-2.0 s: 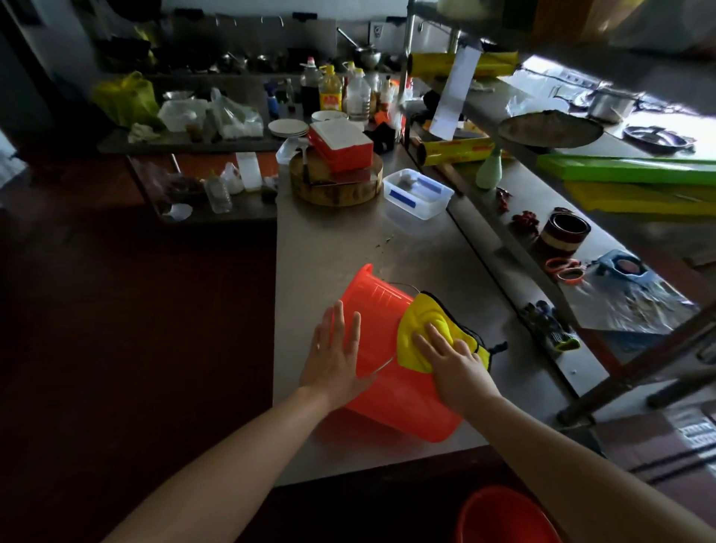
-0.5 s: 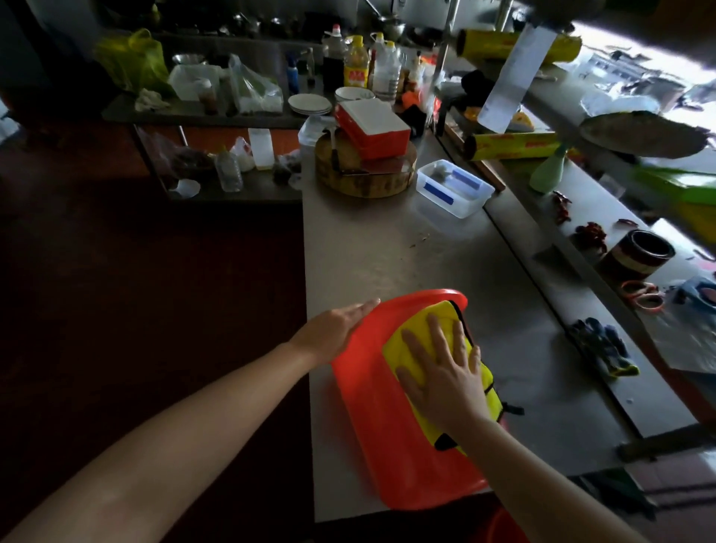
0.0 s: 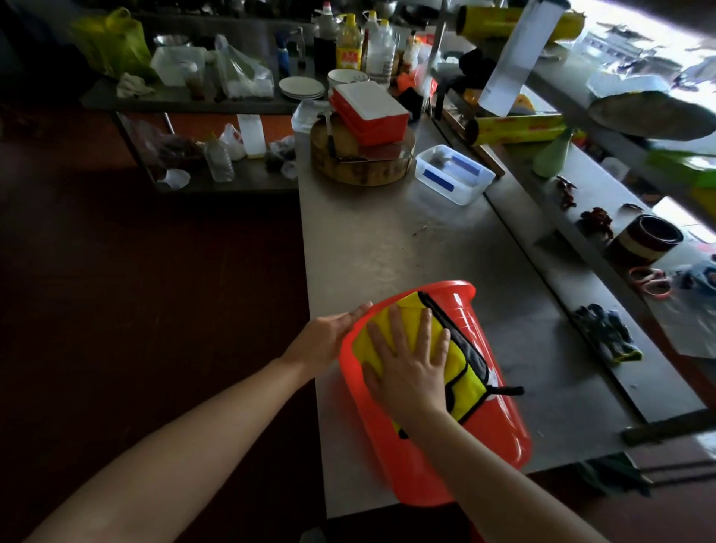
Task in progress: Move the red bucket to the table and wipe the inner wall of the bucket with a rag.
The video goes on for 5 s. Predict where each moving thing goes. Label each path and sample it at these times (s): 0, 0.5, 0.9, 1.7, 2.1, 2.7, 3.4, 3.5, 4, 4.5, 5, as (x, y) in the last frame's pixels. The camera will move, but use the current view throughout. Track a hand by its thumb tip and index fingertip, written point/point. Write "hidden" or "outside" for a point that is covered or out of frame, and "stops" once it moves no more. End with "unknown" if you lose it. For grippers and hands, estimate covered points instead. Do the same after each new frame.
red plastic bucket: (434, 392) (426, 388) (439, 390) (443, 389) (442, 387) (439, 387) (432, 388) (439, 386) (434, 384) (442, 379) (433, 378)
yellow rag with black trim: (421, 360) (463, 346) (454, 358) (483, 365) (436, 374) (468, 377) (483, 385) (447, 389) (496, 391) (458, 419) (528, 407)
left hand: (360, 335)/(374, 298) (345, 343)/(365, 304) (374, 335)/(389, 313) (381, 314)/(399, 290) (360, 316)/(382, 289) (360, 311)/(388, 285) (365, 309)/(389, 285) (364, 310)/(390, 284) (365, 309)/(391, 282) (363, 313)/(388, 284) (352, 319)/(378, 291)
right hand: (366, 367)/(376, 325) (436, 329)/(454, 297) (403, 361)/(415, 320) (442, 355)/(458, 315) (391, 390)/(393, 345) (423, 383)/(429, 339) (439, 367)/(459, 332) (396, 407)/(399, 362) (464, 384)/(475, 343) (417, 448)/(413, 403) (511, 384)/(515, 356)

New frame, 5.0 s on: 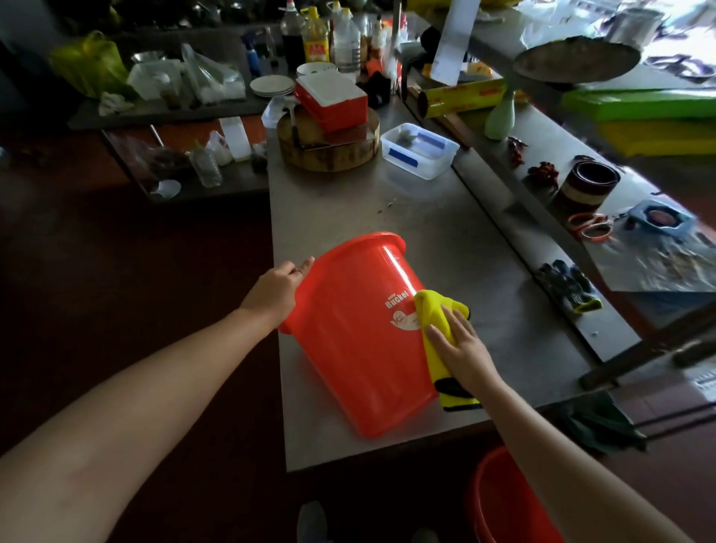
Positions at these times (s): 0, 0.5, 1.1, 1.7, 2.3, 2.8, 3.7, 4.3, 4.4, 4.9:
red plastic bucket: (365, 331) (368, 332) (365, 335) (355, 334) (350, 335) (346, 340) (330, 335) (341, 333) (367, 326) (368, 322)
yellow rag with black trim: (447, 347) (390, 373) (359, 318) (381, 354) (364, 321) (386, 366) (358, 348) (371, 368) (386, 352) (361, 292)
left hand: (283, 283)/(306, 255) (280, 285)/(304, 257) (282, 291)/(296, 262) (320, 255)/(321, 244) (303, 260)/(308, 253) (338, 240)/(332, 241) (295, 256)/(296, 255) (337, 236)/(341, 235) (343, 240)/(346, 237) (309, 257)/(315, 254)
right hand: (426, 326)/(440, 304) (354, 404)/(350, 365) (325, 340)/(331, 302) (341, 368)/(349, 327) (333, 330)/(345, 293) (354, 382)/(367, 347) (331, 359)/(342, 315) (345, 367)/(359, 326) (352, 350)/(367, 309) (328, 290)/(341, 253)

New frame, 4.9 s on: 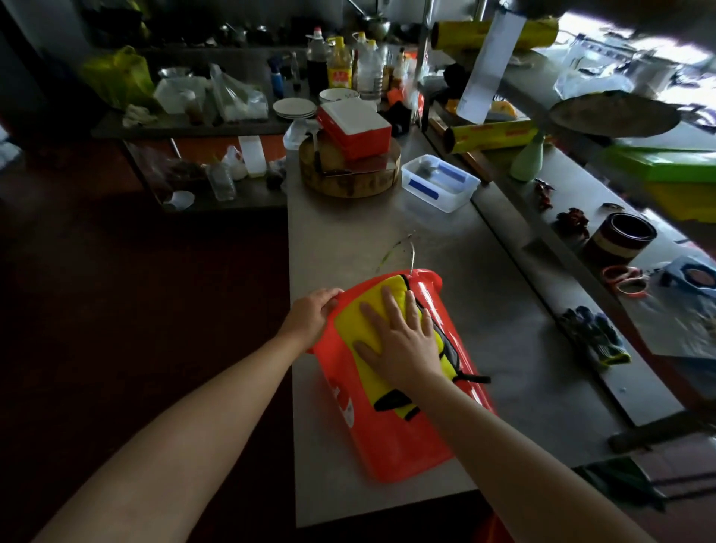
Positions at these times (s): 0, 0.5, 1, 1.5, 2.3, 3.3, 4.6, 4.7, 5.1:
yellow rag with black trim: (394, 341) (401, 342) (425, 338) (403, 347) (414, 364) (451, 368) (449, 415) (435, 403) (393, 332)
left hand: (340, 300)/(344, 295) (362, 289)/(365, 273) (357, 288)/(359, 282) (350, 294)/(348, 290) (344, 295)/(346, 289) (364, 283)/(364, 281) (365, 282)/(364, 280) (363, 284)/(361, 282) (358, 285)/(358, 283)
right hand: (360, 338)/(373, 298) (363, 345)/(378, 301) (388, 323)/(408, 293) (372, 346)/(381, 308) (382, 363)/(391, 323) (432, 357)/(442, 323) (413, 442)/(419, 395) (397, 425)/(400, 382) (352, 336)/(362, 300)

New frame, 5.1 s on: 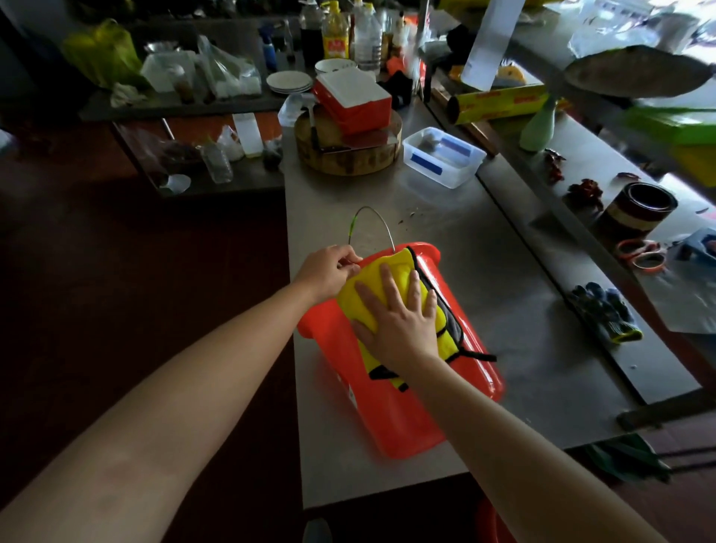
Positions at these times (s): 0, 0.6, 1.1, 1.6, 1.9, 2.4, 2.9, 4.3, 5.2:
red plastic bucket: (399, 349) (397, 343) (394, 349) (388, 348) (380, 350) (375, 350) (381, 354) stops
yellow rag with black trim: (396, 316) (442, 381) (412, 331) (424, 389) (398, 335) (424, 375) (420, 393) (362, 339) (376, 343)
left hand: (359, 267)/(359, 265) (363, 268)/(362, 265) (340, 278)/(341, 272) (368, 263)/(371, 243) (341, 262)/(352, 253) (338, 266)/(341, 261) (375, 249)/(376, 254) (332, 274)/(336, 266) (323, 278)/(324, 273)
right hand: (354, 321)/(363, 283) (406, 395)/(413, 351) (377, 343)/(390, 301) (388, 400)/(396, 355) (359, 329)/(372, 288) (393, 379)/(405, 334) (391, 400)/(403, 355) (331, 351)/(331, 314) (342, 358)/(343, 316)

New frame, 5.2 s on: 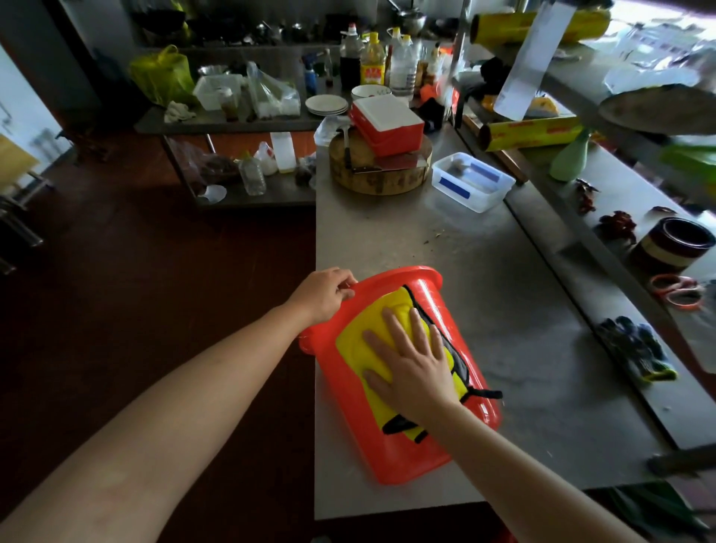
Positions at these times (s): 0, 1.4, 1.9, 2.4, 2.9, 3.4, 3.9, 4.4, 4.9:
red plastic bucket: (401, 372) (399, 370) (408, 365) (409, 367) (410, 364) (402, 365) (401, 367) (402, 370) (416, 372)
yellow rag with black trim: (399, 358) (444, 375) (442, 384) (438, 408) (397, 343) (453, 413) (401, 335) (446, 411) (435, 395)
left hand: (352, 291)/(353, 287) (353, 293)/(353, 281) (352, 297)/(346, 299) (357, 293)/(352, 288) (353, 292)/(352, 288) (352, 298)/(353, 284) (343, 301)/(345, 291) (345, 301)/(350, 285) (393, 277)/(391, 274)
right hand: (366, 370)/(369, 329) (413, 376)/(426, 337) (431, 393)/(433, 353) (403, 444)/(403, 394) (357, 351)/(365, 311) (429, 422)/(436, 372) (363, 333)/(376, 295) (420, 419)/(429, 372) (401, 382)/(416, 340)

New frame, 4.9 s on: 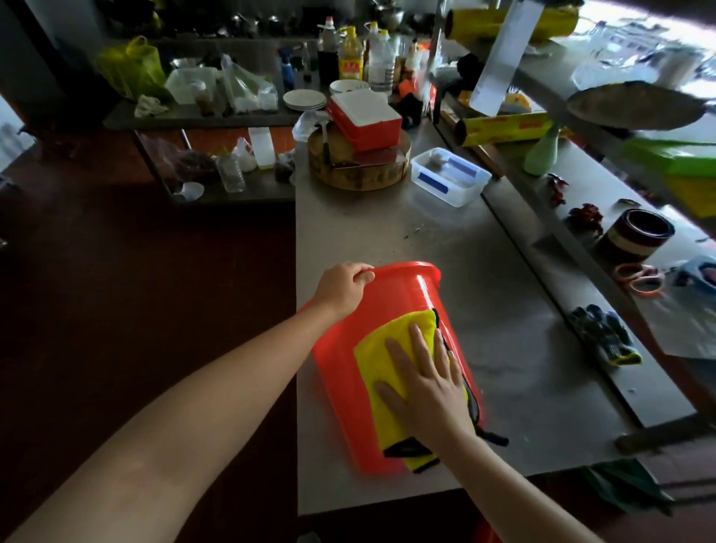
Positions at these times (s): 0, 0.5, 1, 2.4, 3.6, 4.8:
red plastic bucket: (394, 364) (377, 371) (373, 373) (359, 379) (372, 380) (382, 371)
yellow rag with black trim: (412, 385) (405, 366) (416, 422) (407, 433) (401, 348) (368, 377)
left hand: (370, 271)/(368, 267) (351, 283)/(353, 277) (368, 275)/(369, 274) (383, 274)/(378, 273) (361, 279)/(362, 271) (361, 277)/(362, 274)
right hand: (379, 374)/(393, 331) (384, 358)/(398, 315) (395, 409)/(409, 366) (387, 422)/(403, 378) (367, 336)/(378, 302) (334, 390)/(335, 349)

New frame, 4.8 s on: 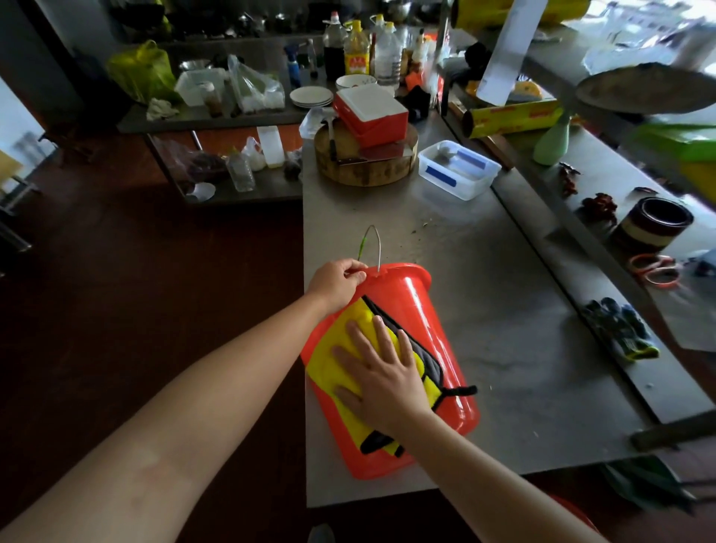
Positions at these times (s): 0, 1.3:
yellow rag with black trim: (373, 373) (430, 381)
right hand: (338, 386)/(339, 346) (416, 373)/(423, 337)

